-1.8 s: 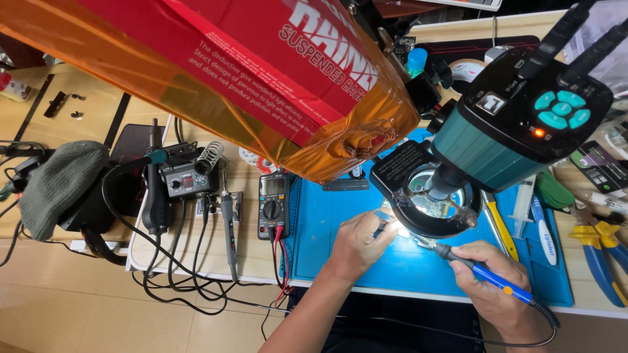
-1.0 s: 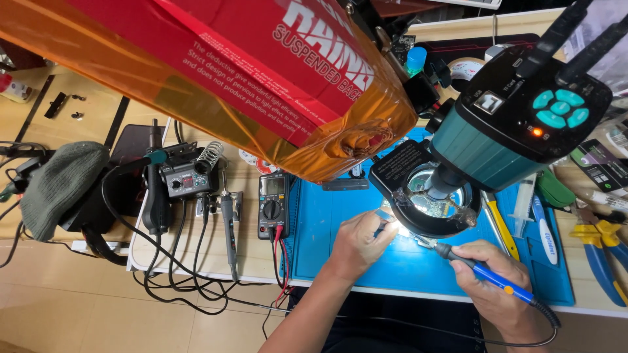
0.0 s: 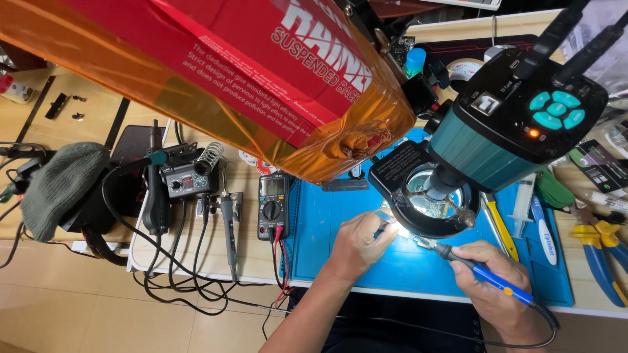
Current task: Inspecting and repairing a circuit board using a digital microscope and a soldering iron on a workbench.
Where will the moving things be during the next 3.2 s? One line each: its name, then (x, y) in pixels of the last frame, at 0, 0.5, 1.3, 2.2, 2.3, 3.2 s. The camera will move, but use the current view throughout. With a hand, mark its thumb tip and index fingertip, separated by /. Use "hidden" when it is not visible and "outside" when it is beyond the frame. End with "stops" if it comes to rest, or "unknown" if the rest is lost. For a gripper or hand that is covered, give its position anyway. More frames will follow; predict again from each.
blue soldering iron: (476, 270) (476, 270) (476, 270) (476, 268) (477, 269) (509, 276)
dark tweezers: (381, 227) (380, 227) (379, 229) (379, 228) (379, 228) (359, 232)
left hand: (392, 222)/(379, 236) (389, 222)/(381, 234) (388, 223)/(377, 236) (388, 222)/(376, 236) (387, 222)/(379, 235) (378, 231)/(371, 218)
right hand: (453, 265)/(455, 252) (454, 265)/(455, 252) (453, 265)/(455, 253) (454, 265)/(454, 251) (455, 264)/(456, 252) (491, 262)/(499, 253)

